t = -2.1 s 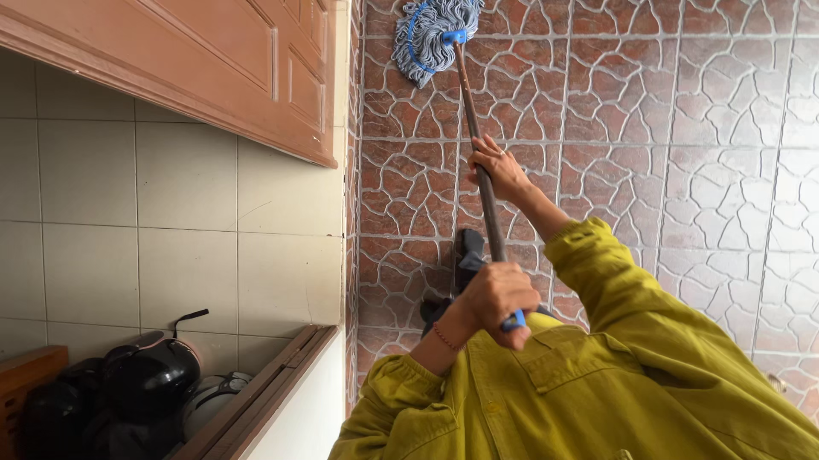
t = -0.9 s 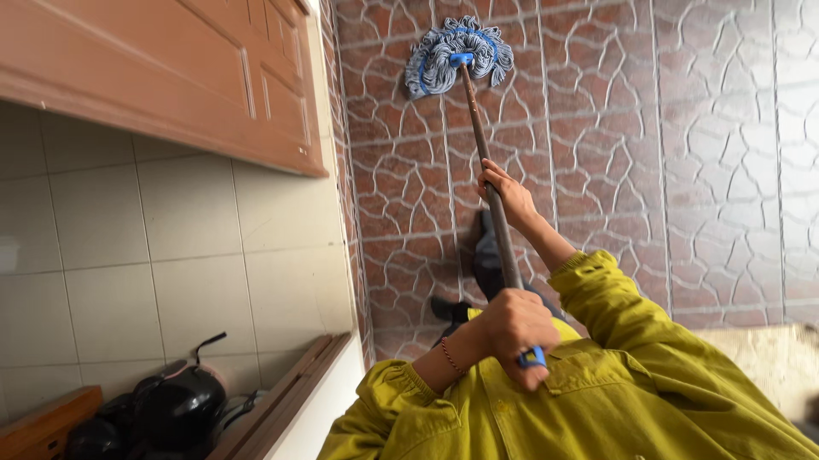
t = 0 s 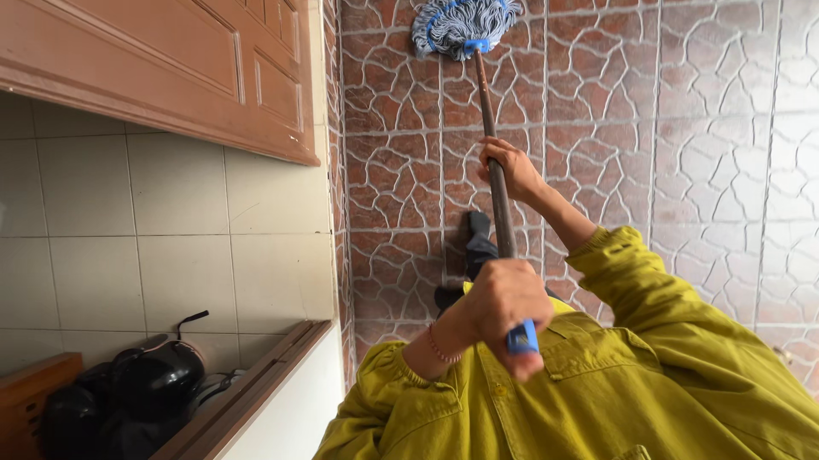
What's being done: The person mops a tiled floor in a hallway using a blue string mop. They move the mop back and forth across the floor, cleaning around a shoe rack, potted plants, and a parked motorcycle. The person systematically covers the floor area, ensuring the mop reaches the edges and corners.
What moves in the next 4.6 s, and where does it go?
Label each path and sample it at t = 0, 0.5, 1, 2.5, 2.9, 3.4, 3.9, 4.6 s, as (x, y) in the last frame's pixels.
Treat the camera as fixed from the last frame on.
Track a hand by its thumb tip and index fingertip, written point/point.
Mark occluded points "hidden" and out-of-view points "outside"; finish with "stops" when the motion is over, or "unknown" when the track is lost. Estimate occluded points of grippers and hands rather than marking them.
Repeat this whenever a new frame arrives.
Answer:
blue string mop with wooden handle: (489, 125) (492, 252) (514, 207) (542, 229) (559, 179) (611, 39) (646, 89) (657, 240)
left hand: (548, 364)/(519, 325) outside outside outside (582, 429)/(569, 386) (648, 198)/(637, 173) (709, 287)/(688, 276) outside
right hand: (481, 172)/(490, 165) (476, 267)/(487, 272) (496, 232)/(496, 234) (514, 262)/(527, 264) (529, 212)/(538, 215) (563, 108)/(570, 98) (595, 146)/(609, 143) (595, 264)/(607, 265)

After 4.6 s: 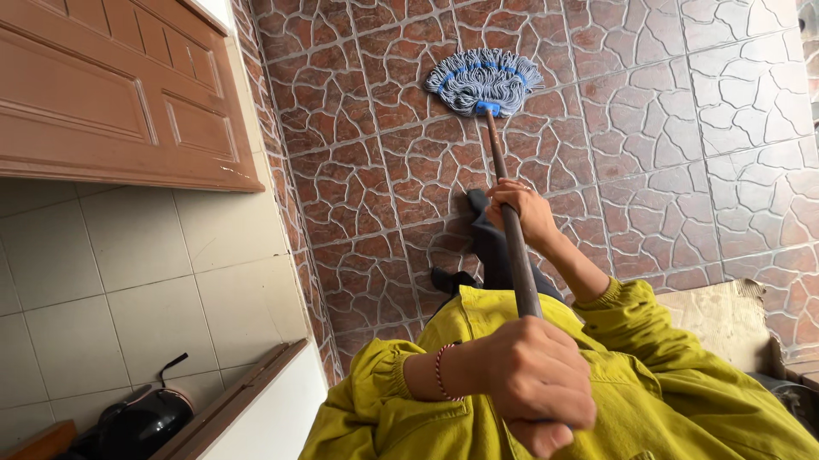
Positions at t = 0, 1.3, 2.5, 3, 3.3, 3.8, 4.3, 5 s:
blue string mop with wooden handle: (500, 169) (582, 35) (633, 45) outside outside outside outside outside
left hand: (571, 427)/(569, 415) (659, 203)/(643, 207) (768, 225)/(743, 226) (763, 116)/(747, 122) (797, 83)/(778, 95) outside (786, 64)/(765, 71) (757, 120)/(743, 122)
right hand: (489, 212)/(500, 210) (552, 106)/(557, 98) (591, 115)/(599, 110) (593, 64)/(603, 55) (596, 48)/(609, 40) (611, 74)/(613, 75) (600, 22)/(601, 17) (592, 56)/(605, 47)

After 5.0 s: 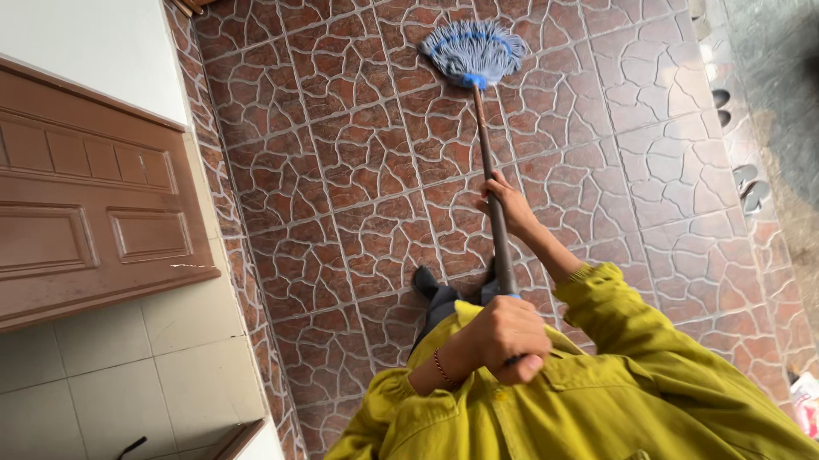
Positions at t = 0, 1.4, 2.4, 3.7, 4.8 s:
blue string mop with wooden handle: (486, 158) (563, 71) (611, 183) (660, 77) (753, 85)
left hand: (534, 359)/(528, 355) (644, 231)/(634, 225) outside/(817, 419) outside outside
right hand: (476, 204)/(487, 196) (548, 132)/(553, 123) (589, 217)/(589, 215) (617, 137)/(622, 125) (687, 138)/(698, 135)

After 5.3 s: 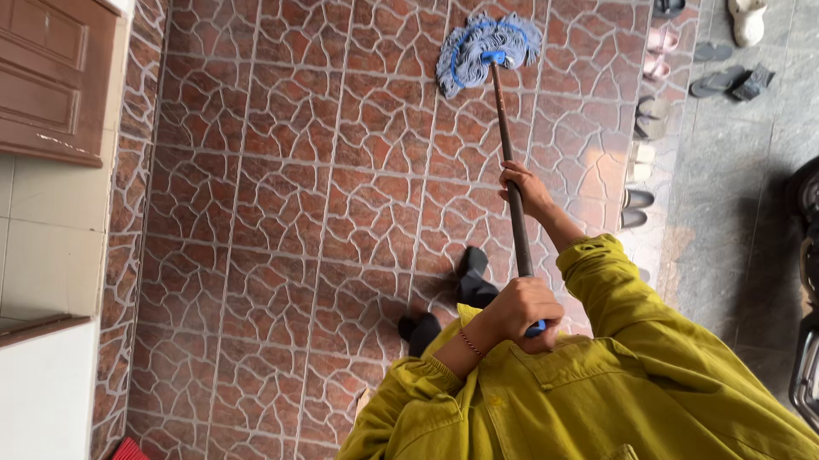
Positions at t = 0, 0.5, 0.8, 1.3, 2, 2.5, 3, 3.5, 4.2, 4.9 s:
blue string mop with wooden handle: (505, 146) (486, 264) (483, 315) (519, 207) (557, 150) (492, 200) (570, 159) (575, 146) (435, 192) (549, 262)
left hand: (550, 328)/(542, 323) outside outside (474, 395)/(472, 386) (504, 311)/(498, 298) (326, 366)/(339, 337) (435, 264)/(444, 253) (426, 216)/(435, 206) (163, 225)/(197, 207) (385, 323)/(397, 314)
right hand: (501, 194)/(508, 186) (473, 286)/(483, 287) (472, 326)/(481, 332) (495, 232)/(504, 236) (520, 196)/(531, 195) (450, 223)/(460, 236) (513, 184)/(521, 197) (511, 175)/(522, 187) (398, 198)/(400, 213) (496, 255)/(506, 265)

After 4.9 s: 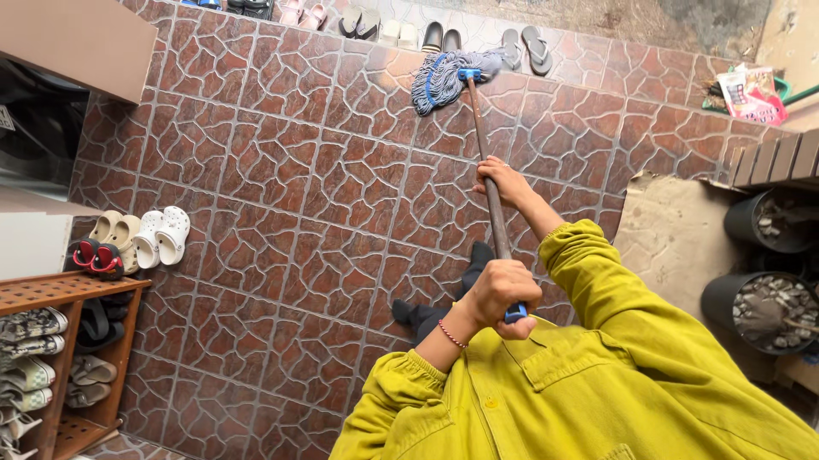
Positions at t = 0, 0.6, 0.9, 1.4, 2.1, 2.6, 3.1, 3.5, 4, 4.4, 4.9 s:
blue string mop with wooden handle: (484, 146) (505, 232) (503, 313) (530, 302) (588, 214) (586, 354) (607, 351) (639, 252) (677, 272) (654, 401) (679, 411)
left hand: (527, 322)/(519, 308) outside outside outside (674, 431)/(650, 410) outside outside outside/(654, 447) outside outside outside
right hand: (473, 190)/(483, 181) (481, 264)/(498, 259) (477, 339)/(492, 334) (502, 314)/(512, 318) (550, 241)/(565, 236) (535, 361)/(552, 360) (557, 355)/(570, 356) (580, 269)/(591, 263) (606, 287)/(624, 286) (577, 392)/(595, 393) (606, 393)/(621, 397)

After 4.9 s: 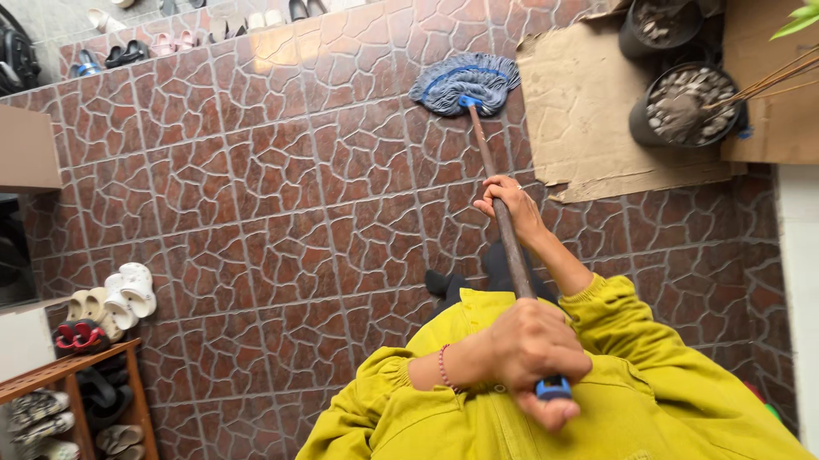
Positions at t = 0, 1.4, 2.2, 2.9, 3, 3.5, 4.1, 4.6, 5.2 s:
blue string mop with wooden handle: (489, 164) (538, 284) (518, 164) (511, 197) (510, 217) (519, 281) (508, 178) (521, 242) (524, 247)
left hand: (571, 410)/(547, 376) outside (645, 353)/(631, 337) (630, 416)/(616, 403) outside/(600, 451) outside (597, 371)/(589, 359) outside outside
right hand: (476, 206)/(491, 204) (522, 304)/(540, 296) (511, 202)/(520, 193) (493, 225)/(507, 220) (488, 244)/(501, 238) (507, 304)/(503, 294) (498, 212)/(498, 194) (500, 266)/(506, 249) (515, 262)/(512, 252)

